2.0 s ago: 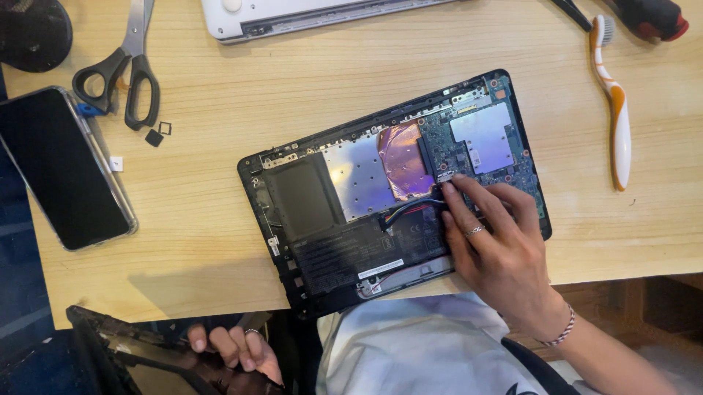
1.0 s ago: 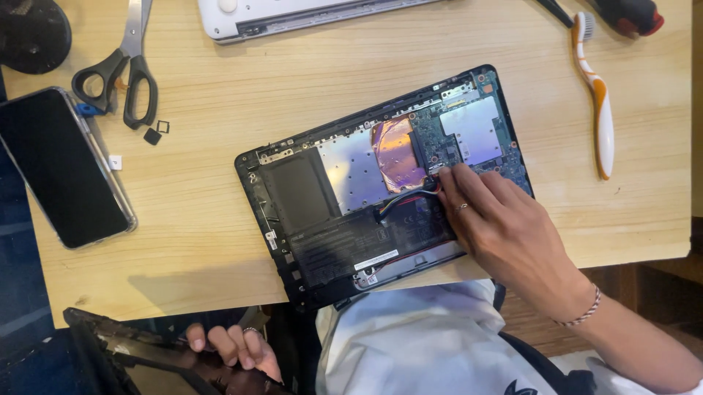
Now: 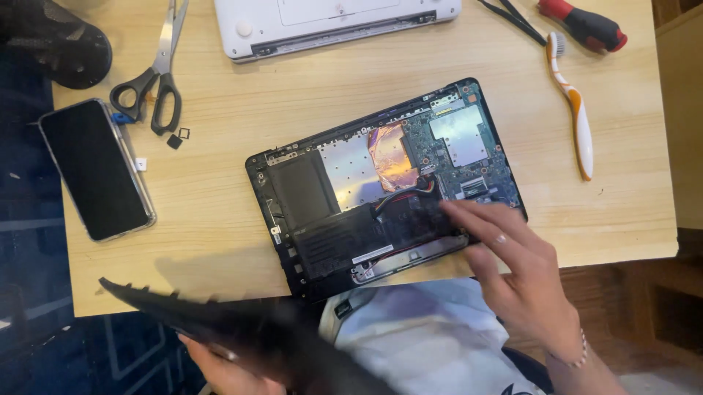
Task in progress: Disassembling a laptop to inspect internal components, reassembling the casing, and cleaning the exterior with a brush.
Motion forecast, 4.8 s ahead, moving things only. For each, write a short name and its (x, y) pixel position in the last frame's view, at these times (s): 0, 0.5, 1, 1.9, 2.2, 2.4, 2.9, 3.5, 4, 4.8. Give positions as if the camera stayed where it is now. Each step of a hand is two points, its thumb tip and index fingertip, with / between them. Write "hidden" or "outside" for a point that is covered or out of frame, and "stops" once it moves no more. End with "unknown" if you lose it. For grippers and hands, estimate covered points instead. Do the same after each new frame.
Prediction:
black ASUS laptop: (384, 190) (382, 197) (382, 193) (379, 184) (377, 186) (377, 184) (387, 166) (385, 149) (380, 146) (405, 174)
black laptop bottom cover: (258, 340) (382, 200) (385, 194) (383, 180) (380, 183) (381, 185) (391, 170) (392, 157) (386, 161) (411, 198)
left hand: (200, 335)/(209, 327) (287, 265)/(265, 266) (311, 265)/(264, 249) (327, 202)/(261, 178) (332, 199)/(264, 173) (304, 176)/(229, 155) (242, 96)/(250, 126) (224, 123)/(248, 126) (216, 175)/(261, 196) (255, 243)/(273, 226)
right hand: (475, 242)/(451, 205) (509, 221)/(518, 188) (504, 197)/(511, 169) (458, 131)/(487, 93) (455, 130)/(487, 90) (441, 102)/(481, 83) (498, 8)/(517, 72) outside/(517, 61) (554, 131)/(505, 159) (345, 125)/(393, 110)

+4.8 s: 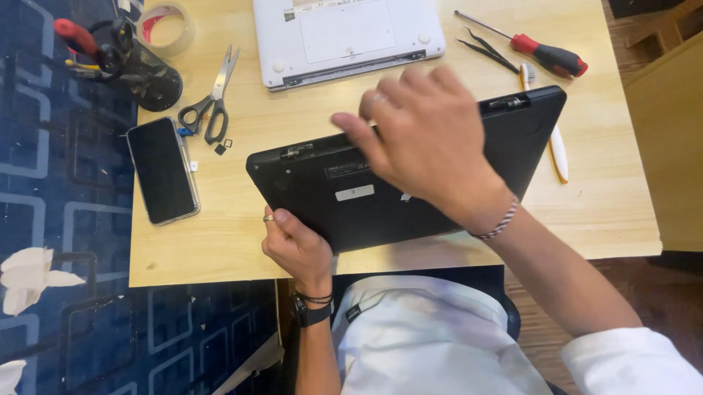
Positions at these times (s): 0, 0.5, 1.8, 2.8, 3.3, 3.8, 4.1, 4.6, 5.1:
black ASUS laptop: (401, 170) (397, 177) (370, 168) (406, 194) (411, 184) (391, 175) (382, 168) stops
black laptop bottom cover: (401, 181) (398, 190) (372, 181) hidden hidden hidden hidden hidden hidden
orange and white toothbrush: (556, 140) (556, 140) (556, 140) (556, 140) (554, 103) (485, 126) (456, 114) (472, 117) (449, 189)
left hand: (281, 216)/(295, 214) (219, 160)/(266, 181) (221, 159)/(235, 164) (338, 249)/(304, 220) (365, 190)/(338, 151) (407, 153)/(392, 97) (254, 88)/(193, 93) (353, 111)/(335, 87) (352, 120)/(352, 113)
right hand: (345, 114)/(382, 110) (327, 124)/(376, 171) (495, 43)/(499, 114) (523, 181)/(513, 201) (555, 110)/(565, 110) (459, 129)/(454, 116) (430, 118)/(426, 110) (465, 121)/(435, 115) (457, 188)/(413, 182)

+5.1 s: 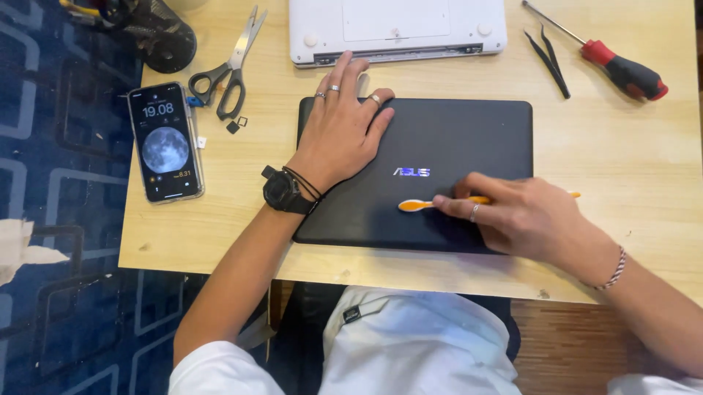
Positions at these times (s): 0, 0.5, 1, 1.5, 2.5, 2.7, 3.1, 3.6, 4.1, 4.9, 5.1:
black ASUS laptop: (413, 172) (412, 173) (412, 170) (408, 171) (416, 186) (422, 185) (424, 186) (428, 178) (423, 179) (419, 178) (416, 178)
orange and white toothbrush: (483, 201) (571, 192) (545, 176) (499, 246) (510, 279) (495, 282) (480, 304) (570, 232) (517, 239) (433, 278) (550, 155)
left hand: (388, 109)/(386, 99) (398, 117)/(395, 97) (404, 121)/(404, 96) (397, 117)/(395, 98) (377, 126)/(321, 97) (383, 128)/(322, 95) (423, 177)/(434, 111) (419, 184)/(442, 132) (383, 149)/(416, 100) (371, 124)/(408, 101) (365, 115)/(400, 90)
right hand: (493, 202)/(446, 189) (572, 201)/(526, 184) (532, 193)/(501, 163) (511, 247)/(479, 208) (510, 280)/(493, 250) (511, 287)/(487, 258) (496, 304)/(467, 280) (547, 240)/(528, 225) (520, 252)/(505, 221) (439, 288)/(406, 250) (536, 169)/(518, 133)

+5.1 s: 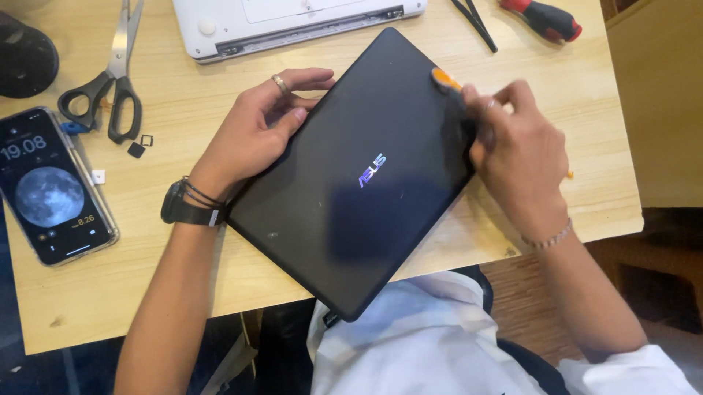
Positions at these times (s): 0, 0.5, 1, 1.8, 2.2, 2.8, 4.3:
black ASUS laptop: (369, 171) (356, 209) (358, 211) (375, 186) (392, 154) (396, 156) (413, 170)
orange and white toothbrush: (497, 121) (450, 187) (405, 288) (444, 304) (551, 186) (522, 271) (527, 236)
left hand: (298, 111)/(330, 77) (349, 152)/(347, 99) (348, 153)/(350, 108) (319, 144)/(375, 116) (342, 157)/(303, 93) (345, 158)/(349, 86) (365, 160)/(348, 94)
right hand: (484, 135)/(461, 102) (434, 188)/(417, 165) (407, 266)/(375, 256) (414, 319)/(396, 299) (547, 185)/(503, 173) (529, 261)/(494, 249) (528, 257)/(527, 213)

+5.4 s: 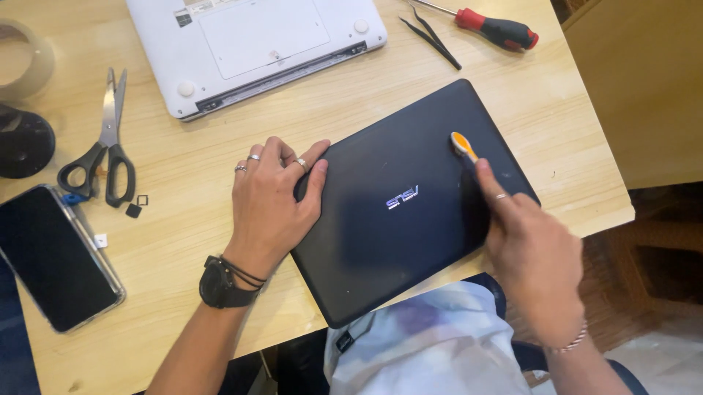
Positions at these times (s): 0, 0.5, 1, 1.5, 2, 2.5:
orange and white toothbrush: (493, 189) (469, 196) (461, 192) (434, 182) (381, 224) (514, 147)
left hand: (321, 164)/(327, 144) (316, 163)/(324, 148) (315, 163)/(320, 150) (301, 154)/(315, 154) (288, 146)/(311, 157) (346, 182)/(308, 163)
right hand: (495, 224)/(471, 172) (481, 235)/(454, 180) (479, 237)/(444, 185) (448, 221)/(415, 167) (414, 254)/(367, 208) (474, 193)/(520, 133)

